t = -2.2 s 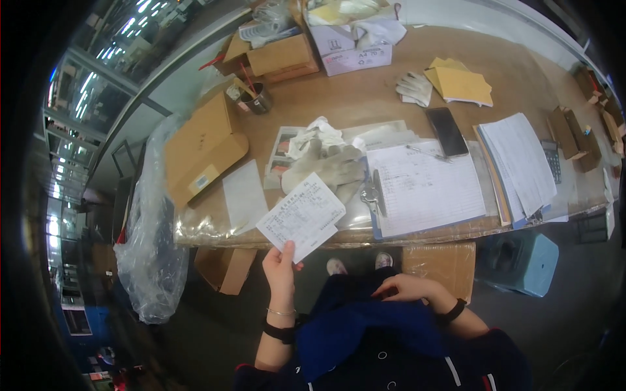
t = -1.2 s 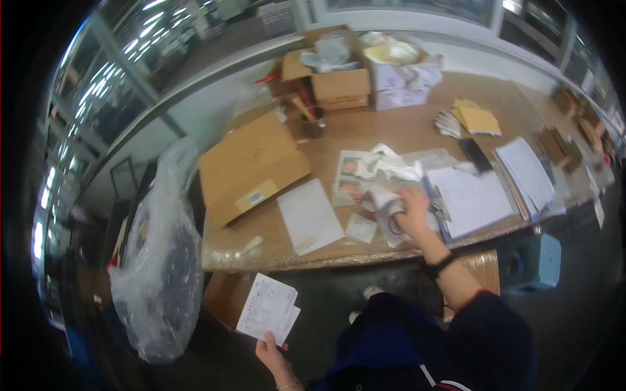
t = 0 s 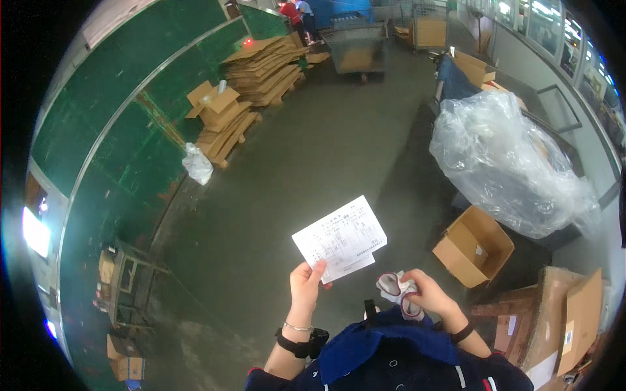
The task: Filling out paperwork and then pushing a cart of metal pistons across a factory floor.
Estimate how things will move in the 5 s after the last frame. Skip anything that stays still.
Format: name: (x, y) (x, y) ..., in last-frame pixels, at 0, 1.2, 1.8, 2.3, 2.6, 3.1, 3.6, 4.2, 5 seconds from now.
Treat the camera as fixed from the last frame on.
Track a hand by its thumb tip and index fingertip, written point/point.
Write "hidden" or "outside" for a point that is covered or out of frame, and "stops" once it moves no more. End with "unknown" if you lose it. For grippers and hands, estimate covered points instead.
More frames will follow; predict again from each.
white paper slips: (340, 238) (258, 121) (289, 64) (292, 46) (299, 36) (312, 32) (315, 31) (313, 19) hidden
pair of white work gloves: (399, 292) (363, 186) (388, 189) (350, 114) (356, 123) (335, 77) (350, 106) (329, 82) (276, 76)
left hand: (322, 260)/(328, 262) (254, 141)/(257, 144) (282, 76)/(284, 77) (288, 54)/(289, 54) (295, 43)/(295, 43) (310, 36)/(310, 37) (314, 34)/(314, 34) (321, 31)/(324, 33) (281, 75)/(277, 86)
right hand: (408, 297)/(403, 282) (360, 184)/(363, 185) (391, 180)/(385, 182) (349, 111)/(354, 111) (349, 118)/(356, 122) (331, 69)/(336, 73) (348, 104)/(355, 104) (326, 82)/(332, 83) (270, 69)/(269, 68)

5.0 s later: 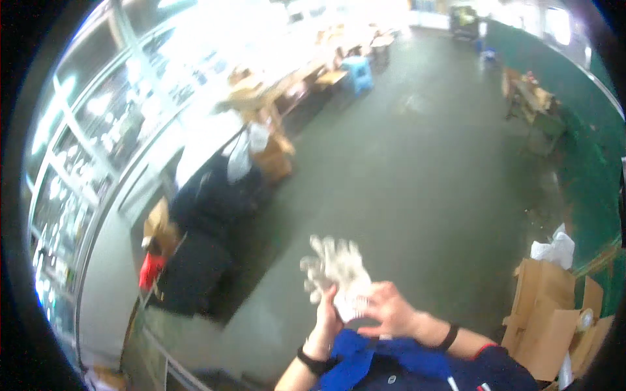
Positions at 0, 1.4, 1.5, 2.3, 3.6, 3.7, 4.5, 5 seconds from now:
pair of white work gloves: (337, 275) (396, 132) (396, 129) (422, 81) (412, 49) (412, 48) (413, 40) (419, 40)
left hand: (331, 286)/(347, 281) (405, 132)/(401, 136) (405, 130)/(401, 133) (424, 91)/(422, 93) (407, 52)/(407, 55) (407, 51)/(407, 54) (414, 53)/(417, 55) (418, 43)/(416, 44)
right hand: (362, 328)/(355, 308) (400, 140)/(398, 141) (400, 138)/(398, 139) (415, 76)/(416, 74) (418, 38)/(408, 43) (418, 38)/(407, 42) (418, 29)/(410, 28) (419, 36)/(422, 39)

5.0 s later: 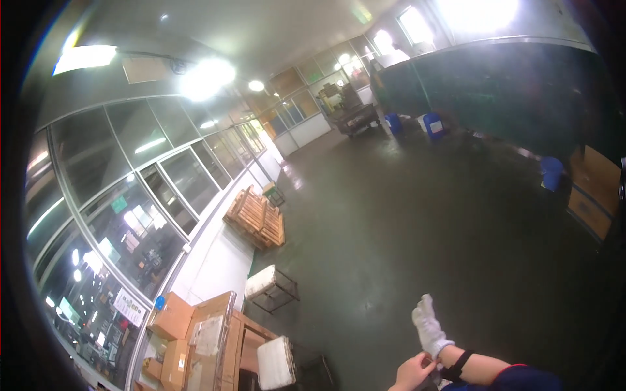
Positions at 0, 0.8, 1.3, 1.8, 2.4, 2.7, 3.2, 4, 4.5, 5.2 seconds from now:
pair of white work gloves: (428, 330) (360, 237) (347, 183) (333, 184) (327, 173) (319, 163) (314, 160) hidden hidden hidden
left hand: (438, 360)/(429, 360) (340, 237)/(340, 232) (340, 199)/(337, 198) (324, 196)/(331, 196) (320, 172)/(330, 177) (311, 162)/(320, 160) (314, 155)/(318, 154) (302, 149)/(305, 147) (311, 156)/(313, 158) (310, 151)/(311, 152)
right hand: (417, 310)/(427, 297) (388, 241)/(381, 254) (353, 167)/(350, 167) (338, 171)/(336, 172) (323, 172)/(325, 174) (319, 168)/(317, 169) (316, 166)/(316, 166) (305, 157)/(305, 159) (305, 152)/(306, 154) (301, 151)/(303, 153)

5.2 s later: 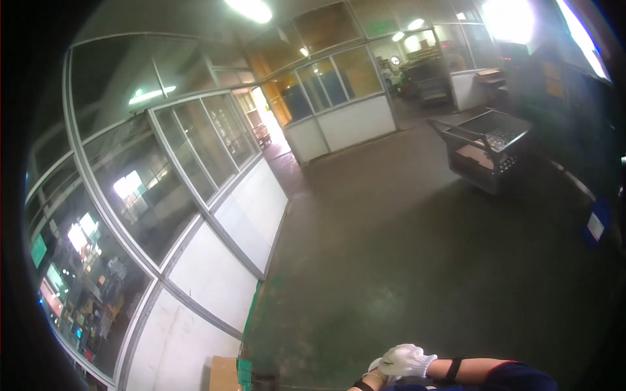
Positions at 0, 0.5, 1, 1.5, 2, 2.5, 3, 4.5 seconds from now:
left hand: (424, 356)/(424, 351) (374, 292)/(372, 303) (317, 292)/(316, 298) (315, 276)/(315, 286) (306, 213)/(307, 217) (302, 200)/(304, 203) (295, 193)/(297, 196) (277, 171)/(277, 173)
right hand: (381, 370)/(386, 368) (378, 262)/(379, 266) (438, 294)/(438, 295) (350, 209)/(354, 215) (382, 220)/(387, 224) (337, 176)/(342, 179) (350, 184)/(350, 186) (307, 158)/(310, 161)

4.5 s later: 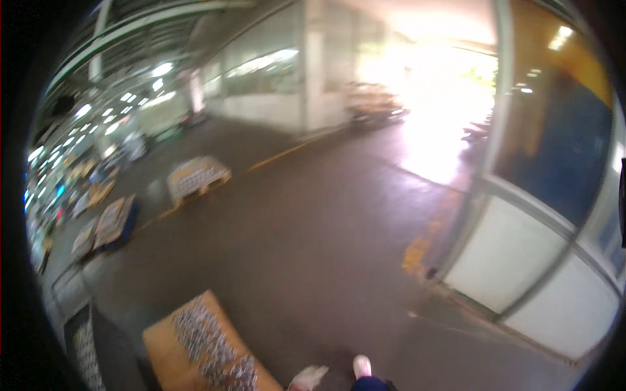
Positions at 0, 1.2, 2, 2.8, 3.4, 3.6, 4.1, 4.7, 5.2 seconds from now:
left hand: (327, 373)/(323, 370) (278, 202)/(277, 203) (252, 316)/(255, 322) (152, 251)/(156, 256) (171, 265)/(176, 267) (155, 282)/(155, 286) (92, 284)/(95, 290) (80, 293)/(81, 300) (88, 322)/(89, 325)
right hand: (450, 369)/(447, 375) (342, 212)/(348, 216) (240, 201)/(246, 202) (185, 220)/(188, 217) (131, 242)/(135, 241) (113, 244)/(117, 243) (73, 252)/(71, 254) (75, 269)/(69, 270) (74, 266)/(69, 269)

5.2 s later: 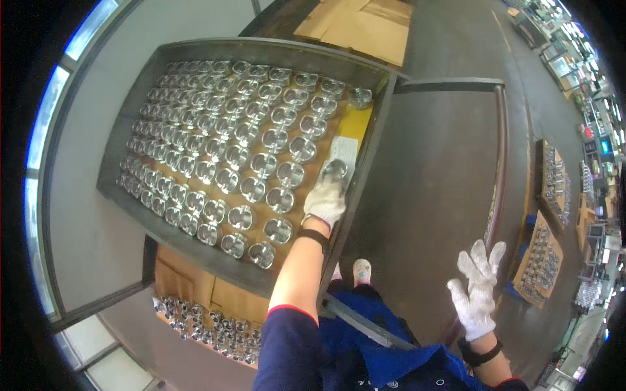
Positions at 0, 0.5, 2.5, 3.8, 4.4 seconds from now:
gray metal cart of pistons: (240, 156) (240, 156) (236, 169) (254, 138) (235, 131)
shiny metal piston: (336, 170) (331, 172) (325, 185) stops
left hand: (341, 191)/(340, 182) (335, 189)/(338, 183) (437, 329)/(412, 328) (419, 288)/(408, 285) (347, 285)/(335, 278)
right hand: (457, 283)/(464, 256) (455, 286)/(463, 259) (431, 304)/(440, 292) (485, 202)/(468, 188) (478, 214)/(467, 203)

